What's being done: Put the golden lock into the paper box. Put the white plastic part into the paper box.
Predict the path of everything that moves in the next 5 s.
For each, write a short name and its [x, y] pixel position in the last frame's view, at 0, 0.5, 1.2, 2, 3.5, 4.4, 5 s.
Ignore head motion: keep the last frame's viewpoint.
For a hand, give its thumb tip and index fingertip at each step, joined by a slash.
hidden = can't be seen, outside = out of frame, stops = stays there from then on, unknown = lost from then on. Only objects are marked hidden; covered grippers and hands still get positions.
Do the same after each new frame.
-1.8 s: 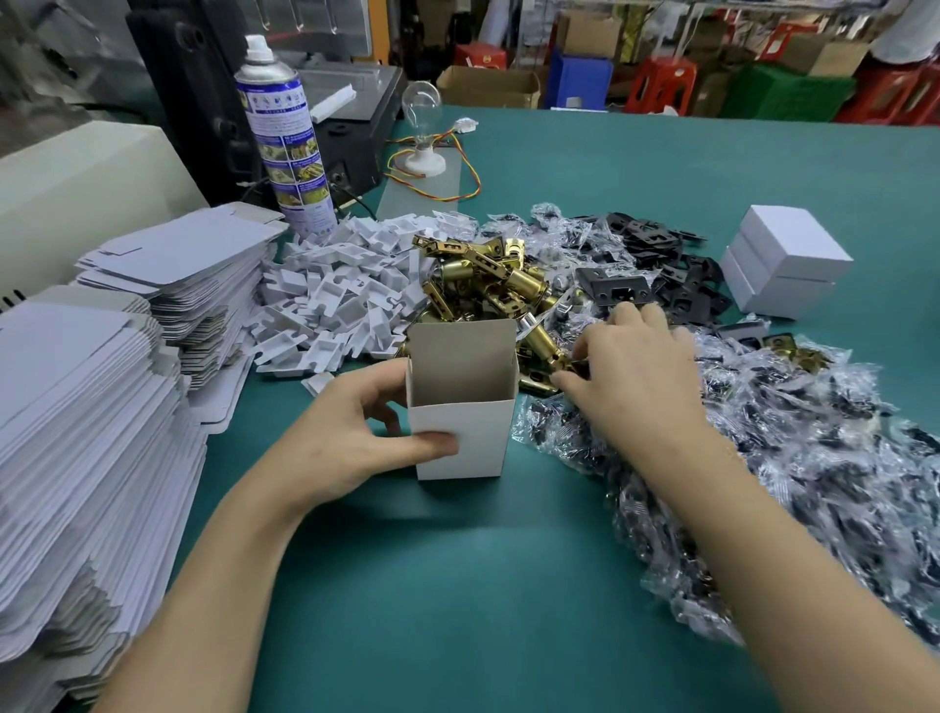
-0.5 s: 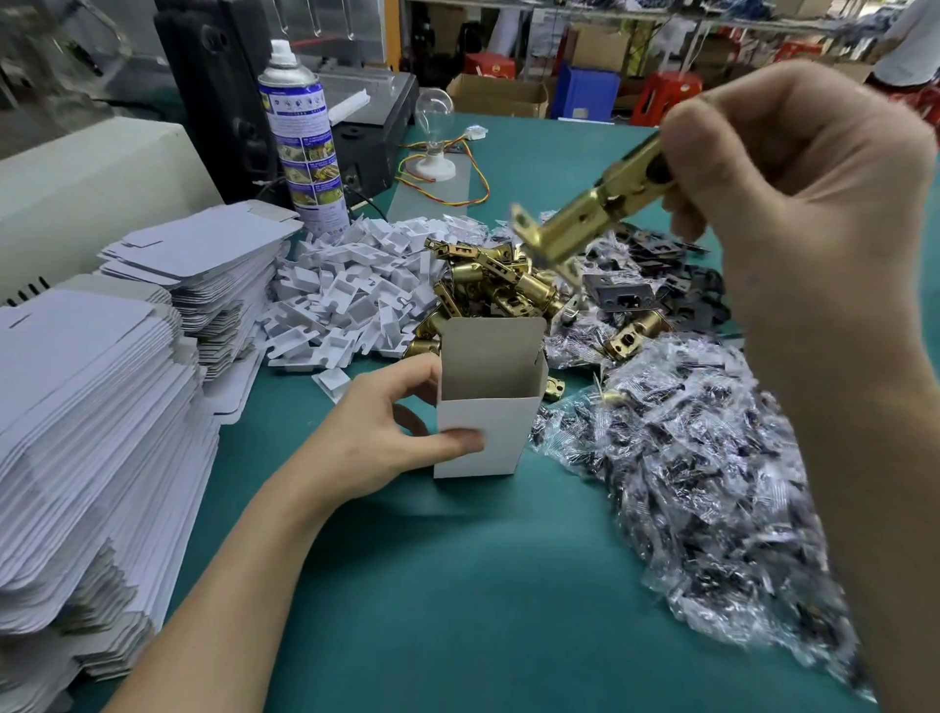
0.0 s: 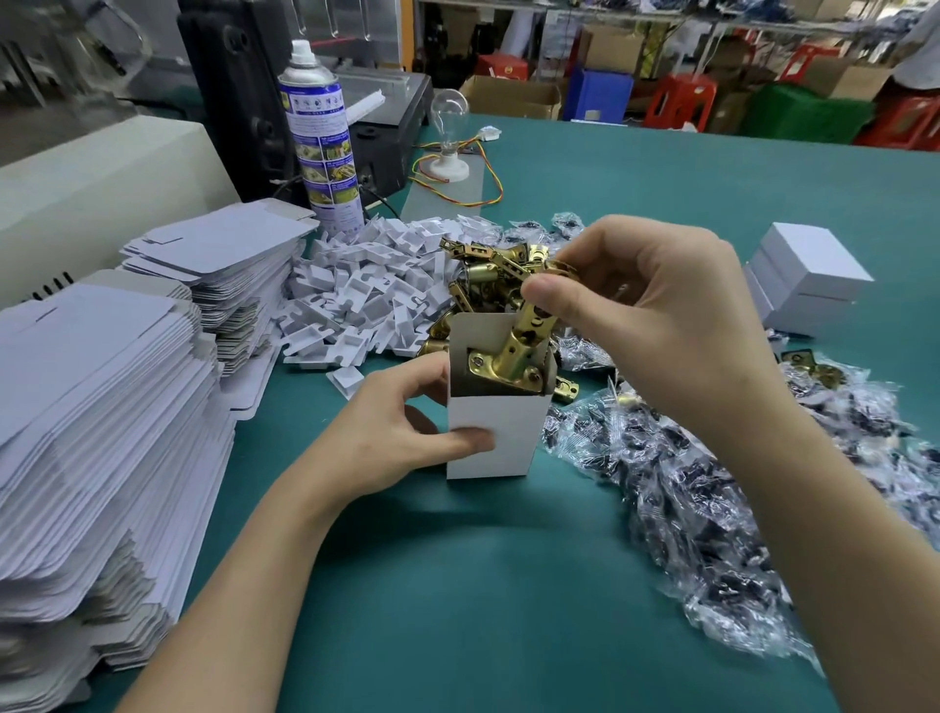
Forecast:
golden lock latch: [523, 338] [520, 363] hidden hidden hidden hidden hidden
left hand: [490, 433]/[491, 385] [488, 431]/[487, 385] [492, 434]/[491, 383] [355, 363]/[366, 353] [525, 467]/[521, 397] [523, 449]/[514, 412] [520, 448]/[519, 403]
right hand: [527, 285]/[548, 291] [508, 334]/[535, 328] [502, 397]/[538, 329] [497, 450]/[531, 334] [530, 371]/[549, 365] [616, 264]/[620, 277] [630, 300]/[643, 294]

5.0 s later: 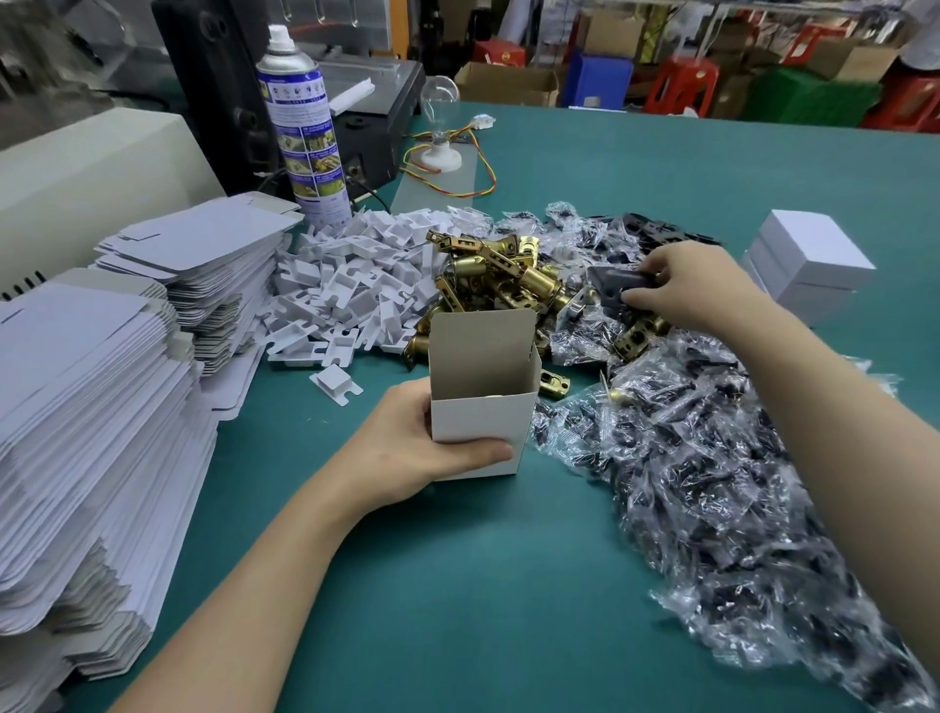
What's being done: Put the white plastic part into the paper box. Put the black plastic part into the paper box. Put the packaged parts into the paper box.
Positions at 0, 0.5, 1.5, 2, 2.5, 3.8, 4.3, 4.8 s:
black plastic plate: [621, 284] [539, 275] [465, 353] [479, 368] [480, 347] hidden hidden hidden
small clear bag of screws: hidden hidden hidden hidden hidden [547, 418] [556, 415] [485, 325]
left hand: [505, 448]/[504, 401] [508, 446]/[505, 406] [507, 449]/[500, 415] [505, 454]/[499, 420] [503, 436]/[499, 400] [501, 448]/[501, 405] stops
right hand: [623, 292]/[637, 286] [544, 291]/[555, 274] [498, 330]/[495, 341] [501, 347]/[511, 356] [497, 332]/[500, 334] [515, 436]/[542, 402] [552, 406]/[542, 399] [539, 332]/[534, 317]

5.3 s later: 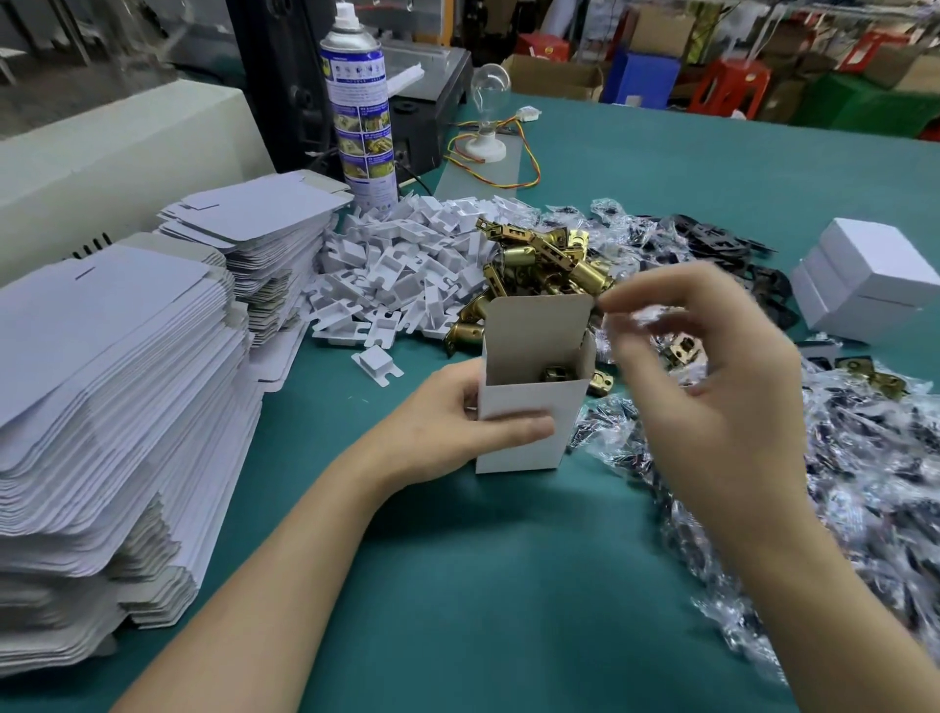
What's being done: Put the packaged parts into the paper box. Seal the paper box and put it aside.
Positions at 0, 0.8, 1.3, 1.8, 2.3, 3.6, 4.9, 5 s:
white paper box: [533, 394] [544, 407] [542, 405] [551, 406] [548, 402] [545, 408] [549, 403] [548, 394]
left hand: [542, 421]/[544, 391] [515, 373]/[547, 349] [524, 365]/[527, 342] [555, 401]/[546, 374] [521, 382]/[531, 351] [526, 406]/[542, 366] [519, 392]/[537, 370] [510, 367]/[529, 348]
right hand: [614, 321]/[603, 307] [557, 398]/[560, 363] [559, 387]/[558, 361] [573, 378]/[572, 383] [566, 371]/[546, 350] [554, 396]/[548, 386] [545, 396]/[559, 345] [545, 402]/[565, 333]

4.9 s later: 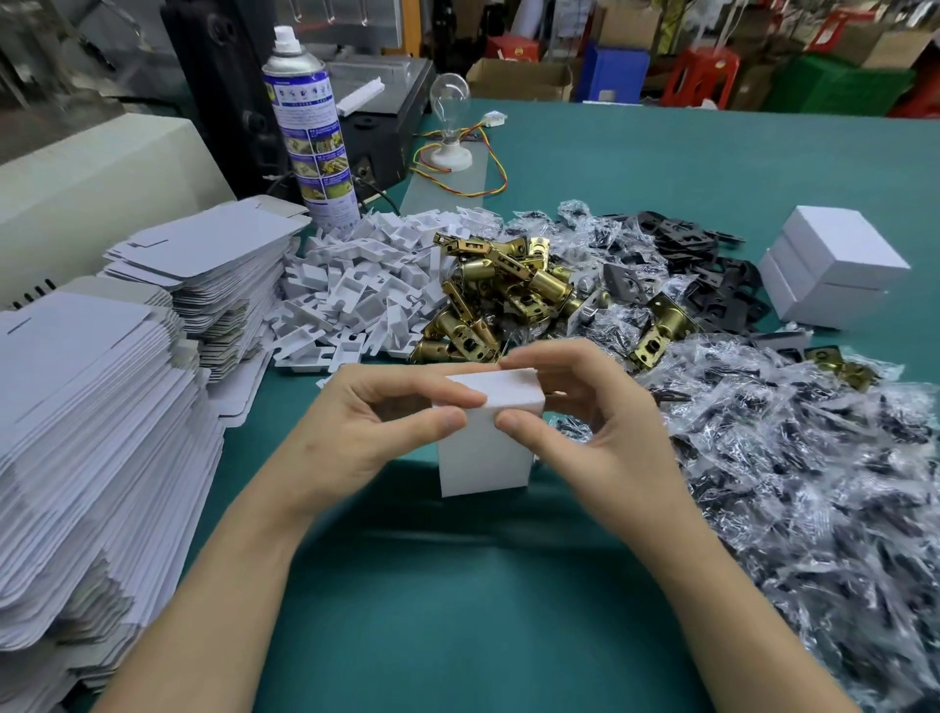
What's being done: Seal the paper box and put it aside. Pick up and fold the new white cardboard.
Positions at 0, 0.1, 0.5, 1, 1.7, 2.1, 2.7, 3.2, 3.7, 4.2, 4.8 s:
white paper box: [489, 432] [485, 423] [474, 395] [609, 257] [860, 212] stops
white cardboard box blank: [209, 237] [209, 237] [209, 237] [209, 237] [209, 237] [209, 237] [209, 237] [209, 237] [213, 230] [230, 229] [451, 184]
left hand: [470, 416]/[485, 393] [459, 391]/[476, 370] [412, 342]/[435, 333] [374, 311]/[440, 313] [431, 337]/[486, 348] [461, 334]/[493, 343] [438, 343]/[481, 342] [376, 334]/[389, 316] [267, 258]/[243, 218] [218, 258]/[247, 236] [383, 228]/[391, 189]
right hand: [501, 417]/[511, 363] [504, 421]/[520, 349] [433, 459]/[511, 324] [593, 305]/[649, 239] [842, 226]/[907, 214] [822, 241]/[900, 216] [787, 190]/[865, 144] [460, 390]/[454, 430] [506, 381]/[498, 423] [532, 376]/[527, 414] [534, 375]/[528, 400]

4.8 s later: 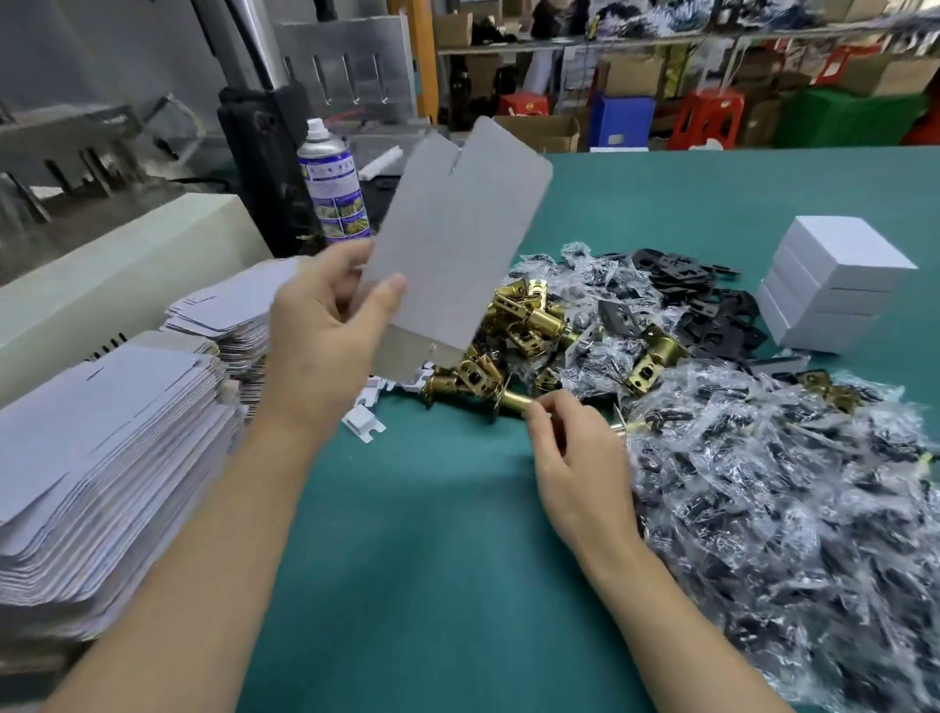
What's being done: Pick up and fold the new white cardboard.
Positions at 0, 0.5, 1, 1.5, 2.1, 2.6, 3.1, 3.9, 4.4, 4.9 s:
white cardboard box blank: [448, 243] [469, 399] [459, 450] [482, 422] [479, 423] [485, 436] [497, 442] [481, 494] [459, 486] [462, 483]
left hand: [392, 281]/[398, 249] [438, 373]/[452, 349] [453, 413]/[447, 376] [451, 383]/[461, 368] [467, 394]/[471, 382] [463, 385]/[450, 331] [482, 414]/[482, 360] [484, 403]/[500, 415] [471, 400]/[486, 410] [468, 402]/[482, 407]
right hand: [531, 403]/[527, 426] [511, 422]/[496, 396] [439, 476]/[456, 403] [480, 429]/[473, 402] [510, 407]/[482, 427] [526, 383]/[549, 338] [540, 391]/[515, 368] [525, 400]/[510, 378] [514, 440]/[510, 395] [517, 429]/[494, 387]

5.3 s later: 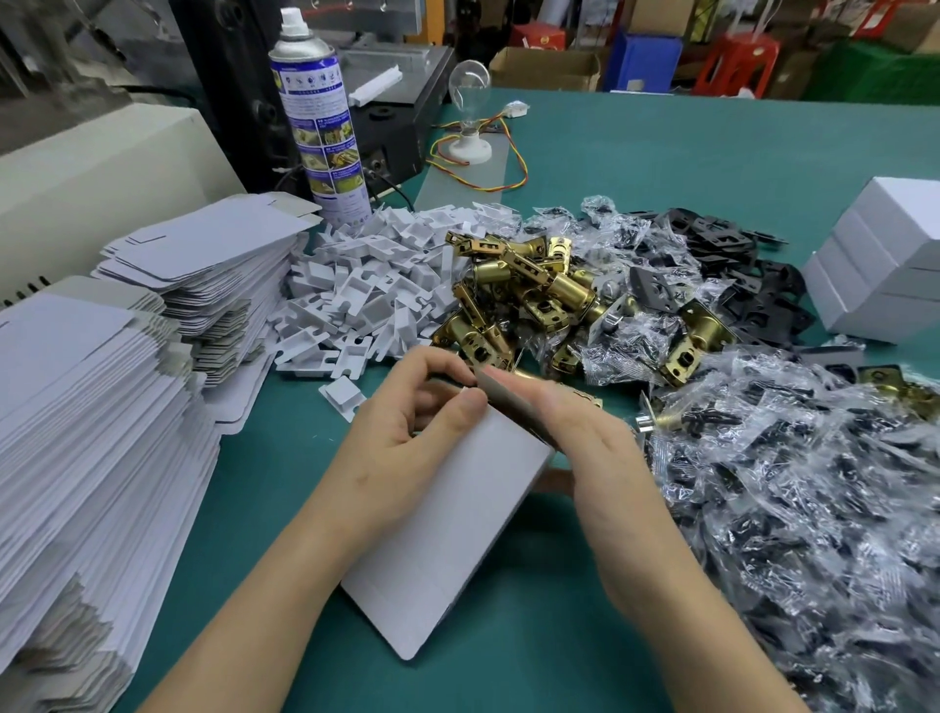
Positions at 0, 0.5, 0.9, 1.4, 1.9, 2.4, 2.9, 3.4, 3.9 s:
white cardboard box blank: [452, 507] [453, 540] [515, 547] [517, 537] [518, 555] [525, 566] [517, 570] [527, 580] [521, 519]
left hand: [479, 391]/[482, 381] [475, 387]/[476, 405] [488, 398]/[504, 400] [506, 426]/[511, 377] [476, 405]/[503, 411] [474, 422]/[499, 415] [484, 429]/[510, 415] [484, 451]/[492, 460] [452, 400]/[476, 396]
right hand: [537, 386]/[483, 373] [514, 425]/[492, 400] [540, 398]/[518, 397] [555, 403]/[538, 405] [525, 413]/[514, 403] [511, 428]/[512, 389] [499, 432]/[510, 385] [500, 429]/[508, 394] [510, 413]/[510, 407]

